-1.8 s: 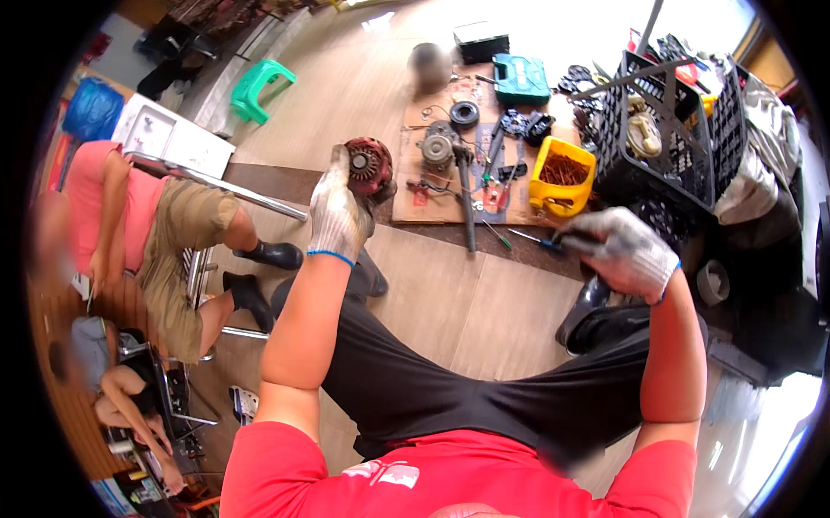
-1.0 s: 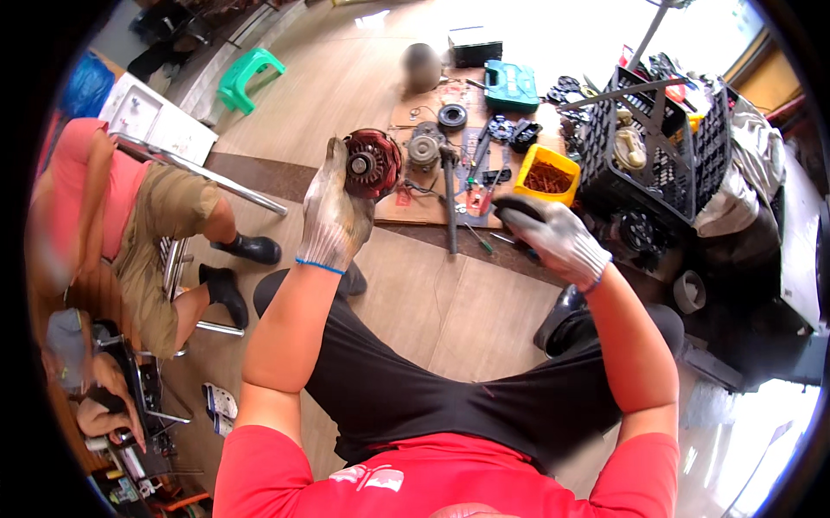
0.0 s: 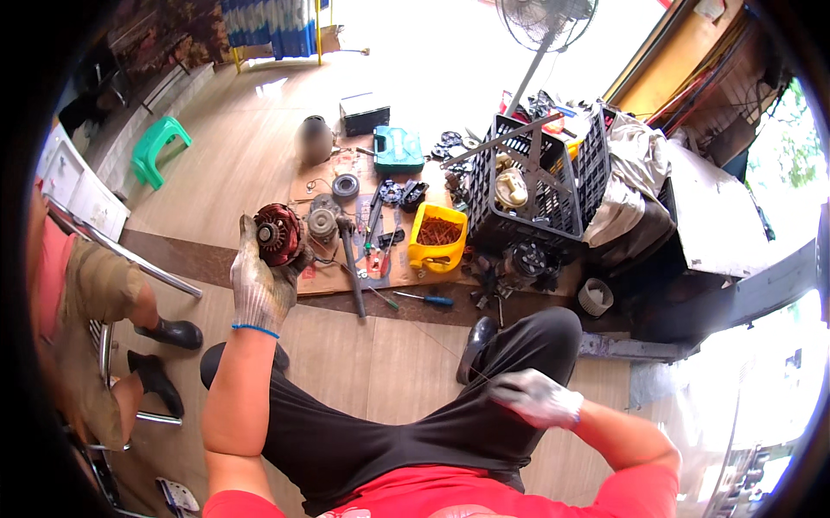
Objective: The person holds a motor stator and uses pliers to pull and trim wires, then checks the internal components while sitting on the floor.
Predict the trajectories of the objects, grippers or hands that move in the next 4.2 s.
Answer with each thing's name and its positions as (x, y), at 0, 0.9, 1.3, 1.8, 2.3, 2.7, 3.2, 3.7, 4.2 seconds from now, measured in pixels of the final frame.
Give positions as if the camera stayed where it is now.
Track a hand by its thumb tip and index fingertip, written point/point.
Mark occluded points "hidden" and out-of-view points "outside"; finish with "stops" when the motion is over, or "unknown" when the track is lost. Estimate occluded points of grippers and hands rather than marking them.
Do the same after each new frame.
red copper-wound motor armature: (276, 236) (321, 242) (312, 244) (302, 250) (265, 213) (229, 204) (310, 266) (326, 288) (293, 268)
thin copper wire strand: (434, 341) (473, 412) hidden hidden hidden hidden (361, 288) (353, 287) (341, 296)
left hand: (245, 217)/(273, 215) (287, 219)/(319, 221) (290, 218)/(315, 222) (285, 226)/(312, 237) (271, 193)/(270, 180) (223, 186)/(236, 179) (276, 234)/(313, 246) (303, 253)/(327, 264) (268, 248)/(290, 248)
right hand: (503, 405)/(488, 397) (611, 499)/(609, 503) (614, 330)/(620, 310) (330, 297)/(331, 303) (304, 258)/(298, 245) (338, 265)/(331, 253) (384, 296)/(370, 267) (368, 291)/(360, 288) (370, 320)/(373, 318)

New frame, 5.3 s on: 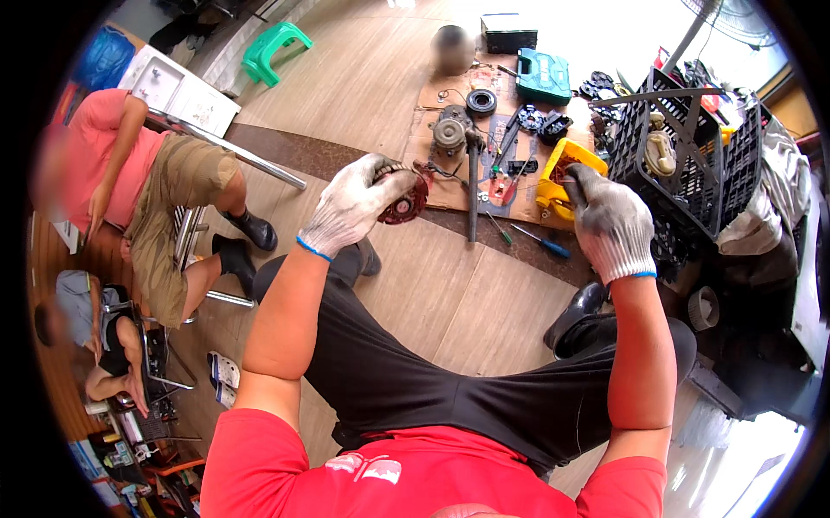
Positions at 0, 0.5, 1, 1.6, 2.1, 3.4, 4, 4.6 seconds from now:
red copper-wound motor armature: (402, 196) (329, 143) (368, 148) (439, 158) (406, 137) (430, 189) (436, 200) (434, 211)
thin copper wire strand: (482, 194) (482, 231) (480, 266) (499, 333) (558, 348) (549, 374) (538, 330) (492, 195)
left hand: (409, 176)/(393, 181) (293, 125)/(325, 126) (328, 121)/(357, 123) (409, 127)/(420, 133) (376, 107)/(406, 111) (405, 151)/(434, 164) (412, 158)/(438, 170) (423, 177)/(423, 192)
right hand: (570, 181)/(580, 178) (563, 228)/(569, 222) (544, 256)/(522, 236) (471, 189)/(462, 206) (585, 440)/(581, 430) outside (457, 254)/(460, 235) (523, 203)/(527, 205)

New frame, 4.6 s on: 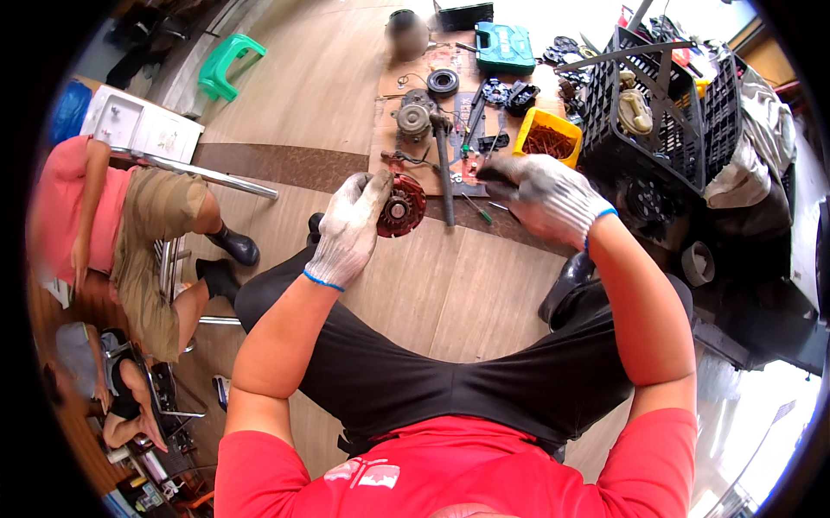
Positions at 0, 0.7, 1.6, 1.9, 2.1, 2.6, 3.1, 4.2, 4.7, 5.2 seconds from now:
red copper-wound motor armature: (399, 206) (393, 202) (439, 192) (429, 195) (414, 187) (392, 197) (369, 194) (372, 235) (366, 232) (342, 229)
thin copper wire strand: (456, 181) (456, 207) (481, 261) (488, 277) (493, 288) (443, 204) (432, 206) hidden hidden (533, 303)
left hand: (382, 174)/(386, 188) (376, 167)/(388, 173) (412, 154)/(438, 175) (407, 155)/(425, 168) (391, 146)/(411, 159) (376, 153)/(392, 164) (340, 144)/(376, 161) (321, 199)/(389, 208) (341, 159)/(391, 218) (343, 155)/(371, 215)
right hand: (491, 186)/(496, 186) (493, 251)/(483, 210) (461, 172)/(450, 187) (456, 172)/(448, 185) (460, 170)/(450, 195) (461, 194)/(466, 213) (475, 211)/(471, 215) (491, 195)/(484, 153) (437, 234)/(434, 221) (439, 206)/(444, 203)

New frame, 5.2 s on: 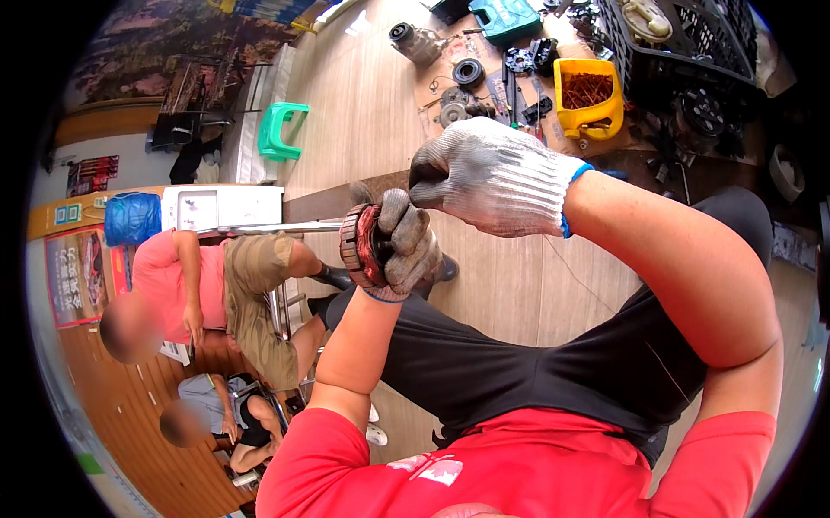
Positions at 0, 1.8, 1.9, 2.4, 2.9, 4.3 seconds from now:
red copper-wound motor armature: (364, 245) (457, 184) (455, 180) (403, 201) (351, 208) (420, 208)
thin copper wire strand: (571, 269) hidden hidden (436, 195) (394, 193) (458, 158)
left hand: (350, 185)/(380, 227) (395, 159)/(452, 156) (415, 166)/(447, 155) (348, 192)/(409, 174) (315, 200)/(372, 160) (378, 185)/(410, 167)
right hand: (436, 199)/(445, 194) (457, 226)/(470, 160) (449, 225)/(461, 159) (435, 210)/(430, 189) (439, 189)/(443, 187) (479, 166)/(490, 149)

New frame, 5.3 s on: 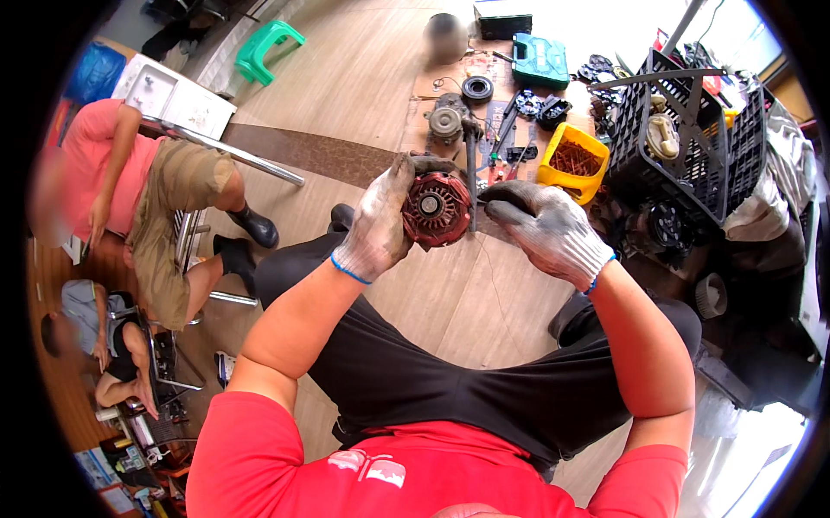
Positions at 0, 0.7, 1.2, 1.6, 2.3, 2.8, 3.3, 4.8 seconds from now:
red copper-wound motor armature: (436, 208) (433, 198) (434, 193) (438, 196) (444, 196) (449, 196) (448, 193) (443, 190)
thin copper wire strand: (492, 272) (489, 268) (485, 279) (484, 288) (486, 294) (472, 293) (482, 295) (470, 285)
right hand: (495, 209)/(488, 202) (494, 211)/(489, 202) (482, 224)/(484, 204) (472, 234)/(478, 194) (471, 234)/(482, 183) (472, 230)/(482, 185) (473, 227)/(482, 182) (475, 217)/(479, 170)

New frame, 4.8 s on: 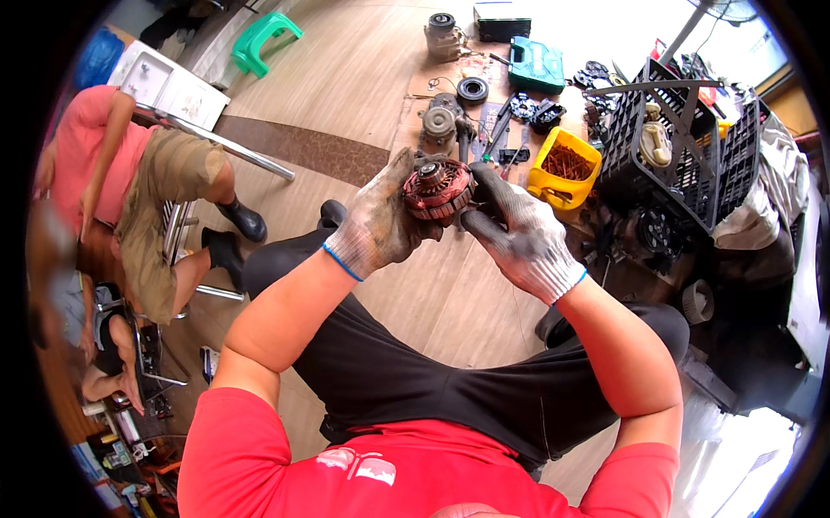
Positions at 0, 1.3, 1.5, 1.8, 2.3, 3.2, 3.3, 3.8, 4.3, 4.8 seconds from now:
red copper-wound motor armature: (438, 189) (443, 191) (439, 191) (429, 184) (448, 190) (453, 205) (453, 206) (456, 208) (434, 208) (417, 226)
thin copper wire strand: (463, 285) hidden hidden (541, 312) hidden hidden hidden hidden hidden hidden
left hand: (396, 145)/(449, 163) (413, 165)/(461, 193) (410, 166)/(455, 186) (396, 159)/(446, 176) (411, 160)/(458, 169) (399, 156)/(453, 170) (404, 158)/(452, 172) (430, 177)/(454, 179) (419, 185)/(430, 182) (400, 204)/(410, 202)
right hand: (470, 217)/(476, 171) (469, 210)/(474, 187) (471, 218)/(472, 189) (469, 215)/(474, 183) (474, 222)/(482, 167) (472, 238)/(475, 184) (472, 238)/(475, 186) (471, 242)/(473, 193) (532, 171)/(545, 166) (520, 235)/(528, 238)

